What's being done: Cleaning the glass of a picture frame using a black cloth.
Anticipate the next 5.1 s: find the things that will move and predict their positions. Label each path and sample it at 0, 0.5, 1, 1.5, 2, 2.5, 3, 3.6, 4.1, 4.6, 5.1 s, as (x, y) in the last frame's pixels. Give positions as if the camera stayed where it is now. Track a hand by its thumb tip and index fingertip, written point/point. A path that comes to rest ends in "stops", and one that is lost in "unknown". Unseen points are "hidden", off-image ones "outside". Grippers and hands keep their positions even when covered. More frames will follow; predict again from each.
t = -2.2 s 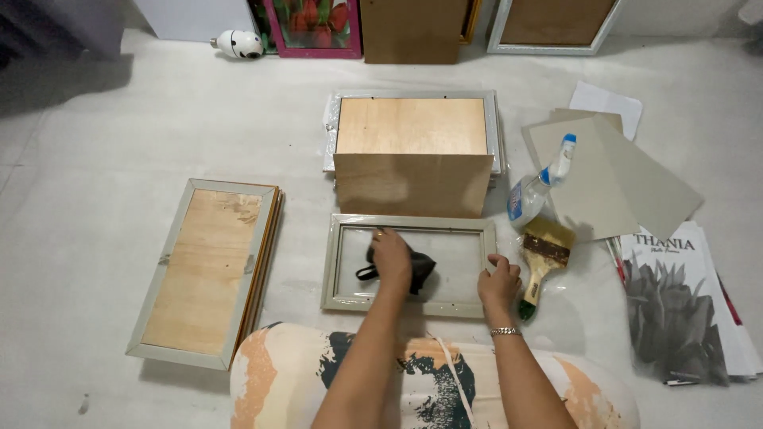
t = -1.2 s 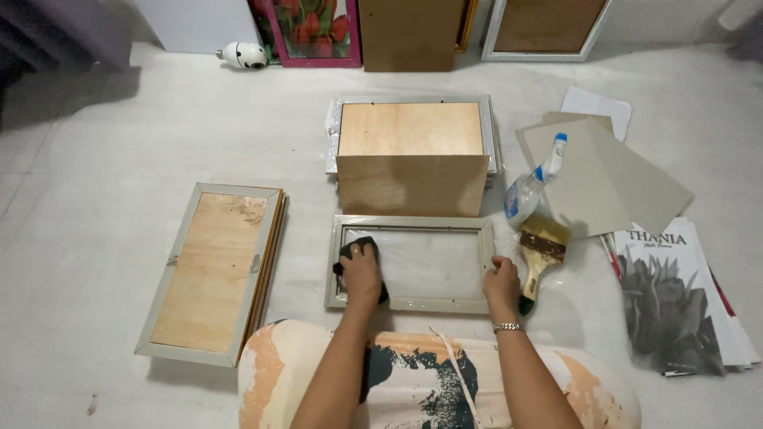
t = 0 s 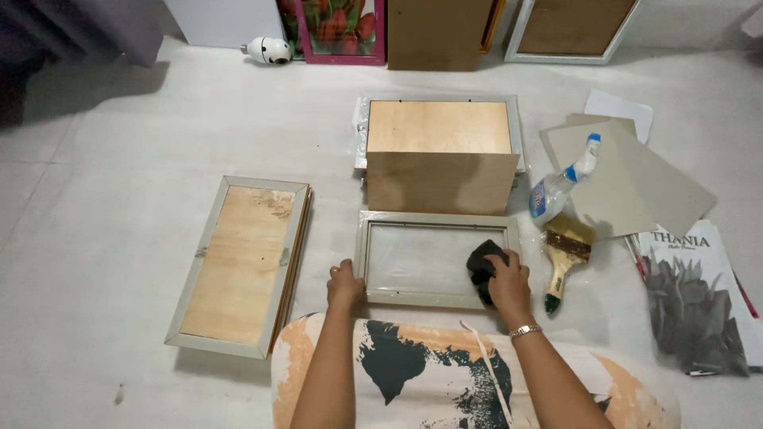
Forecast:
black cloth: (488, 269) (406, 260) (475, 273) (411, 274) (460, 280) (434, 281) (396, 278) (495, 269) (460, 302) (445, 256) (420, 264)
right hand: (497, 280)/(488, 259) (389, 264)/(393, 248) (481, 277)/(470, 265) (404, 282)/(397, 267) (460, 281)/(447, 282) (429, 283)/(418, 283) (391, 280)/(379, 282) (492, 270)/(479, 262) (449, 299)/(443, 284) (437, 241)/(439, 229) (418, 260)/(409, 243)

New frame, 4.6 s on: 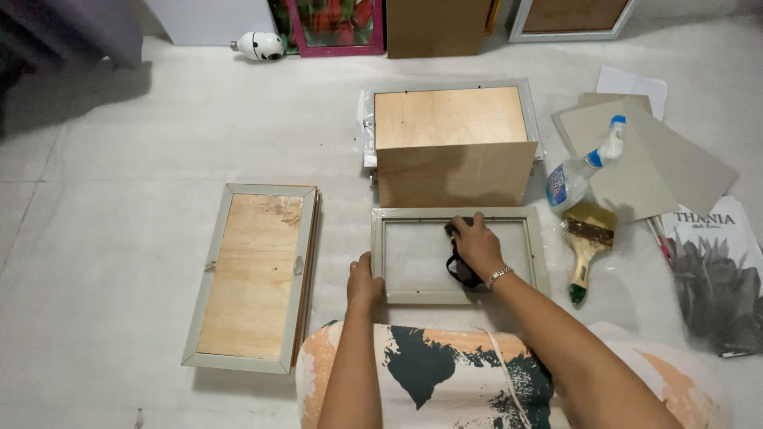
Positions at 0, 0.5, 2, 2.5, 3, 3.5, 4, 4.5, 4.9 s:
black cloth: (465, 250) (440, 260) (408, 257) (406, 257) (403, 283) (390, 239) (415, 254) (446, 283) (450, 237)
left hand: (377, 281)/(369, 255) (379, 280)/(370, 254) (378, 276)/(372, 255) (378, 276)/(371, 255) (421, 274)/(404, 259) (397, 235)/(401, 224) (418, 252)/(429, 240) (456, 276)/(464, 269) (455, 224)/(460, 213)
right hand: (456, 235)/(457, 222) (437, 255)/(427, 238) (399, 245)/(390, 243) (395, 242)/(390, 234) (419, 261)/(423, 241) (512, 265)/(513, 254) (507, 263)/(514, 258) (506, 256)/(511, 257) (511, 260)/(530, 248)

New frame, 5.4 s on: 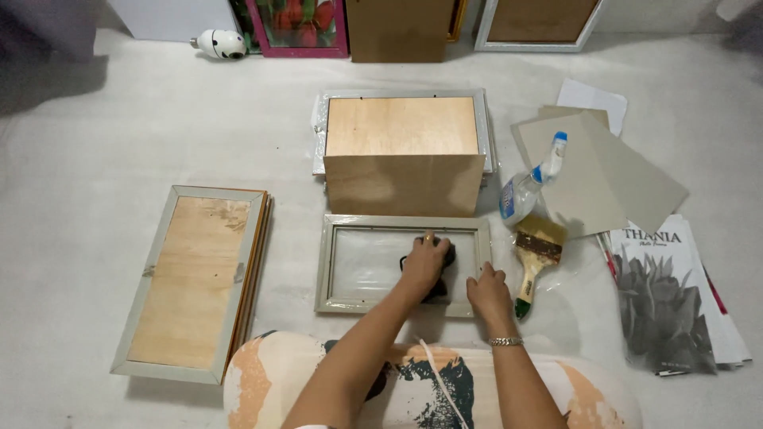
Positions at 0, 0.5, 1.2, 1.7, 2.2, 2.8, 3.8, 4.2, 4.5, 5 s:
black cloth: (430, 265) (437, 296) (454, 269) (451, 260) (424, 300) (363, 285) (390, 262) (450, 269) (350, 260) (426, 264)
left hand: (437, 255)/(443, 247) (448, 293)/(455, 285) (469, 261)/(470, 255) (467, 249)/(469, 245) (427, 289)/(439, 290) (375, 277)/(392, 272) (386, 252)/(394, 240) (451, 257)/(459, 246) (345, 245)/(350, 232) (425, 242)/(425, 241)
right hand: (470, 280)/(488, 266) (479, 279)/(485, 267) (481, 278)/(485, 268) (490, 275)/(485, 268) (492, 276)/(486, 268) (487, 275)/(487, 267) stops

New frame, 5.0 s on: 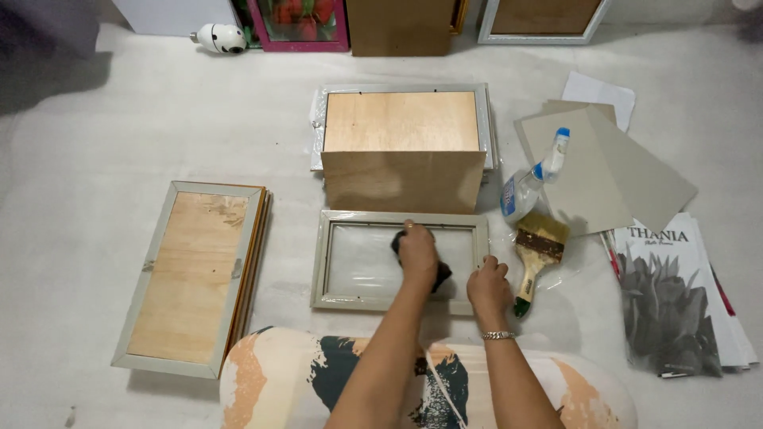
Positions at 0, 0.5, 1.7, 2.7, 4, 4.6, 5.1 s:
black cloth: (421, 259) (407, 261) (341, 280) (333, 291) (333, 287) (444, 278) (439, 280)
left hand: (420, 236)/(420, 236) (411, 244)/(415, 235) (336, 265)/(348, 256) (330, 275)/(342, 267) (341, 269)/(355, 265) (455, 264)/(468, 262) (441, 270)/(452, 266)

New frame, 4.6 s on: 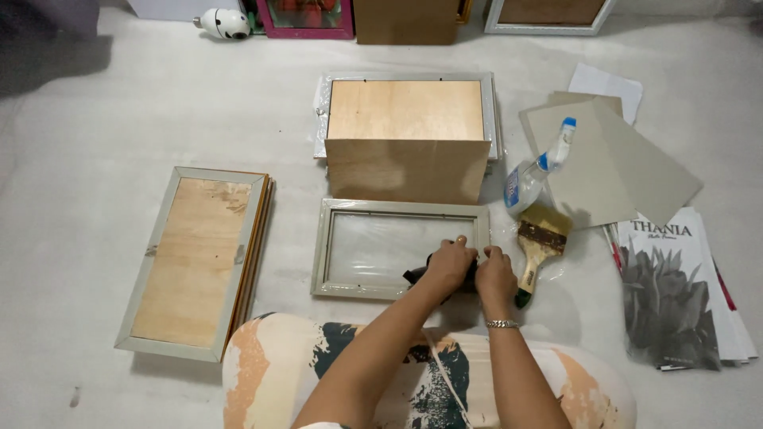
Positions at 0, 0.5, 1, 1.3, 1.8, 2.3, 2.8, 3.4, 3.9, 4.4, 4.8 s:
black cloth: (448, 272) (444, 274) (416, 241) (395, 290) (380, 258) (365, 237) (350, 290) (340, 280) (356, 235) (397, 274) (419, 266)
left hand: (460, 258)/(474, 256) (446, 264)/(457, 260) (416, 229)/(423, 218) (398, 281)/(409, 268) (381, 247)/(392, 237) (362, 225)/(367, 210) (346, 275)/(353, 257) (346, 270)/(354, 261) (358, 220)/(361, 211) (398, 260)/(408, 252) (420, 256)/(433, 245)

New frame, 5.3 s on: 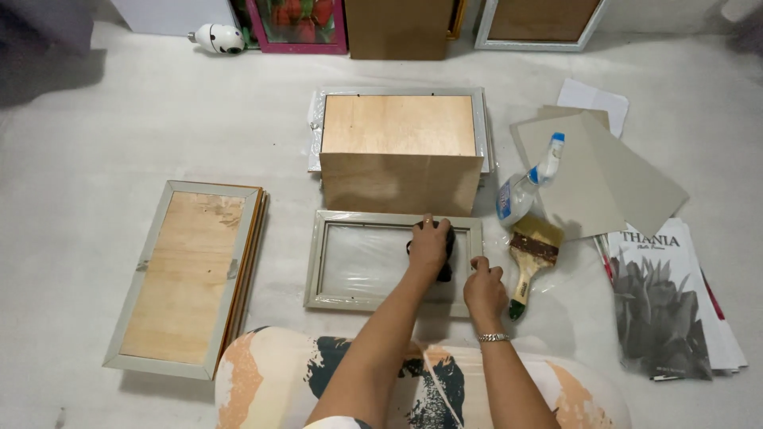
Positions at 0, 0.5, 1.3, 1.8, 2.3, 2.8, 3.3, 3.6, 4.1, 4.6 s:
black cloth: (436, 248) (452, 268) (444, 304) (446, 291) (371, 290) (444, 276) (339, 272) (392, 265) (385, 275) (447, 280)
left hand: (440, 239)/(445, 228) (456, 255)/(463, 247) (458, 318)/(453, 264) (320, 280)/(305, 272) (310, 282)/(307, 277) (308, 275)/(308, 274) (322, 271)/(318, 270) (319, 272)/(316, 273) (324, 271)/(318, 271) (319, 266)/(316, 266)
right hand: (477, 276)/(474, 266) (479, 275)/(477, 264) (476, 274)/(477, 267) (448, 293)/(444, 272) (369, 283)/(357, 278) (454, 276)/(438, 258) (330, 277)/(324, 257) (396, 267)/(383, 244) (382, 278)/(376, 256) (455, 278)/(439, 264)

